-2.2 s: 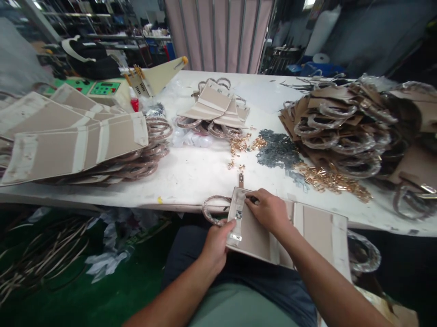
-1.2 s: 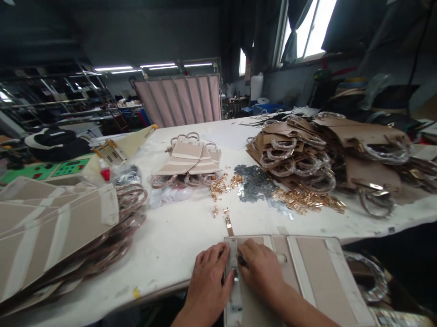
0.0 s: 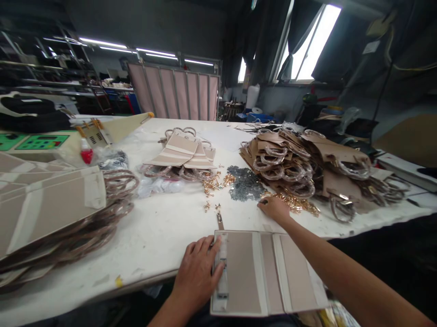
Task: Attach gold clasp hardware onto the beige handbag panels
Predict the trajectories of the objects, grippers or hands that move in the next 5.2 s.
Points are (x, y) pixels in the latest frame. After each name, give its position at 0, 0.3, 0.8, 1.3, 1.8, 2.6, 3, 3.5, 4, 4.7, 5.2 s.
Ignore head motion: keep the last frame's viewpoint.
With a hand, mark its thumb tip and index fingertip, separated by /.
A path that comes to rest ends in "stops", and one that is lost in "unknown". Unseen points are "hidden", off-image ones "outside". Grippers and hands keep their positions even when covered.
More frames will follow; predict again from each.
beige handbag panel with handles: (266, 272) (265, 272) (262, 277) (265, 282) (268, 280) (269, 272) (268, 271) (257, 264) (259, 267) (259, 267) (264, 273)
metal hand tool with dark tip: (264, 202) (267, 202) (244, 226) (233, 235) (232, 236) (256, 216) (244, 226) (240, 225) (240, 224) (229, 214) (235, 220)
left hand: (218, 261)/(221, 239) (219, 262)/(222, 239) (223, 265)/(223, 241) (224, 264)/(220, 239) (221, 241)/(218, 238) (225, 236)/(220, 240) stops
right hand: (260, 204)/(262, 205) (265, 207)/(263, 206) (239, 233)/(237, 234) (228, 242)/(227, 244) (228, 240)/(229, 240) (240, 214)/(247, 225) (250, 203)/(252, 218) (248, 204)/(253, 219) (247, 203)/(252, 217) (218, 211)/(227, 224) (226, 209)/(236, 224)

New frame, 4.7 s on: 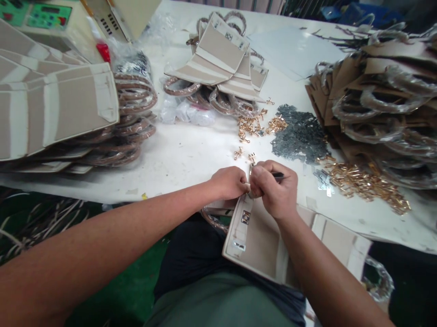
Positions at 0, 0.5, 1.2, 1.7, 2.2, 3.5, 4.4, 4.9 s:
beige handbag panel with handles: (290, 247) (293, 245) (294, 244) (294, 243) (291, 240) (273, 196) (215, 53) (215, 53)
beige handbag panel with handles: (42, 109) (42, 109) (42, 109) (42, 109) (42, 109) (42, 109) (42, 109) (16, 130)
metal hand tool with dark tip: (273, 176) (289, 194) (256, 178) (267, 197) (270, 191) outside (152, 152) (12, 183)
small silver backing plate: (253, 193) (254, 192) (256, 192) (258, 192) hidden (290, 123) hidden hidden
right hand: (257, 167)/(264, 187) (280, 173)/(287, 199) (234, 173)/(244, 192) (266, 177)/(276, 199) (266, 176)/(273, 197) outside/(382, 213) (94, 120)/(116, 133) outside

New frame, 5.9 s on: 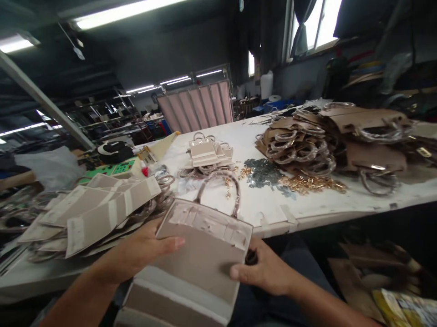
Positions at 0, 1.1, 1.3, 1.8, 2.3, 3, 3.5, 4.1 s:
beige handbag panel with handles: (188, 277) (224, 271) (229, 269) (229, 270) (227, 272) (224, 267) (227, 267) (227, 269)
metal hand tool with dark tip: (251, 258) (276, 269) (280, 249) (255, 228) (252, 228) (267, 195) (277, 185) (242, 215)
left hand: (183, 239)/(190, 222) (238, 220)/(237, 228) (236, 216)/(238, 221) (236, 225)/(237, 220) (240, 236)/(238, 220) (239, 236)/(237, 220) (242, 238)/(237, 221) (242, 239)/(236, 220)
right hand: (238, 274)/(218, 249) (260, 265)/(264, 277) (266, 246)/(271, 252) (247, 226)/(244, 220) (248, 229)/(242, 221) (260, 197)/(260, 195) (274, 189)/(275, 190) (240, 220)/(238, 223)

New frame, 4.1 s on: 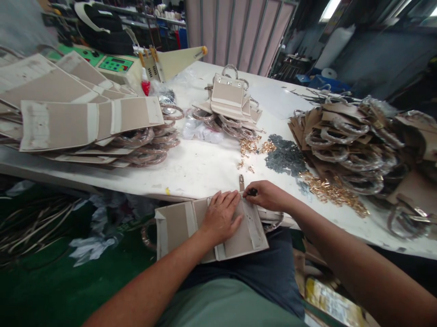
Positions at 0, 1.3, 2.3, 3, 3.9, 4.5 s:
metal hand tool with dark tip: (253, 193) (252, 191) (273, 162) (266, 213) (269, 209) (266, 187)
dark square metal washer: hidden hidden (267, 164) (252, 217) stops
left hand: (241, 215)/(242, 195) (239, 198)/(242, 196) (242, 200)/(244, 198) stops
right hand: (248, 198)/(244, 199) (249, 196)/(243, 196) (270, 167)/(270, 166) (256, 216)/(252, 214) (257, 210)/(256, 209) (284, 165)/(282, 180)

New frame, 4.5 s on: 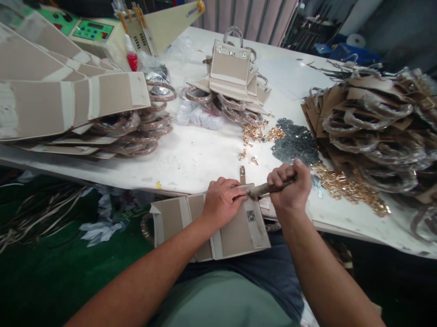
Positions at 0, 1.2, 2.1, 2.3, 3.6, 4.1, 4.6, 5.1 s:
beige handbag panel with handles: (210, 223) (212, 234) (211, 236) (211, 231) (213, 224) (214, 222) (212, 222) (208, 223)
metal hand tool with dark tip: (271, 186) (250, 187) (261, 183) (278, 181) (285, 195) (279, 205) (280, 201) (255, 214)
left hand: (245, 197)/(246, 194) (242, 191)/(234, 191) (241, 190)/(233, 195) (240, 190)/(234, 193) (248, 256)/(256, 221) stops
right hand: (296, 160)/(291, 179) (227, 182)/(240, 199) (248, 170)/(258, 189) (264, 169)/(268, 187) (275, 178)/(280, 193) (292, 184)/(292, 199) (270, 190)/(275, 204) (237, 207)/(248, 224)

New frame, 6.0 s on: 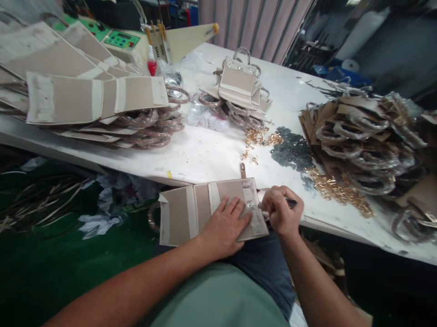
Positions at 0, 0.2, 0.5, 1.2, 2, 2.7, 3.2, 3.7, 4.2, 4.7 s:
beige handbag panel with handles: (210, 213) (214, 218) (234, 232) (264, 229) (267, 203) (351, 255) outside (277, 231) (281, 216) (281, 212)
metal hand tool with dark tip: (279, 203) (334, 230) (378, 249) (351, 198) (359, 187) (405, 265) outside (264, 184) (285, 181) (264, 187)
small silver backing plate: (247, 187) (248, 185) hidden hidden hidden hidden (274, 289) (231, 232) (236, 218) (237, 217)
dark square metal washer: (250, 205) (253, 202) hidden hidden hidden hidden (332, 257) (240, 212) (243, 199) (243, 200)
left hand: (246, 241)/(252, 214) (250, 235)/(255, 218) (231, 189)/(234, 165) (250, 175)/(240, 155) (252, 158)/(247, 150) unknown
right hand: (273, 189)/(276, 206) (333, 217)/(336, 241) (348, 223)/(340, 242) (331, 183)/(339, 158) (344, 168)/(325, 161) (304, 242)/(383, 149) (420, 227)/(398, 206) (255, 192)/(251, 188) (280, 167)/(282, 183) (273, 173)/(272, 189)

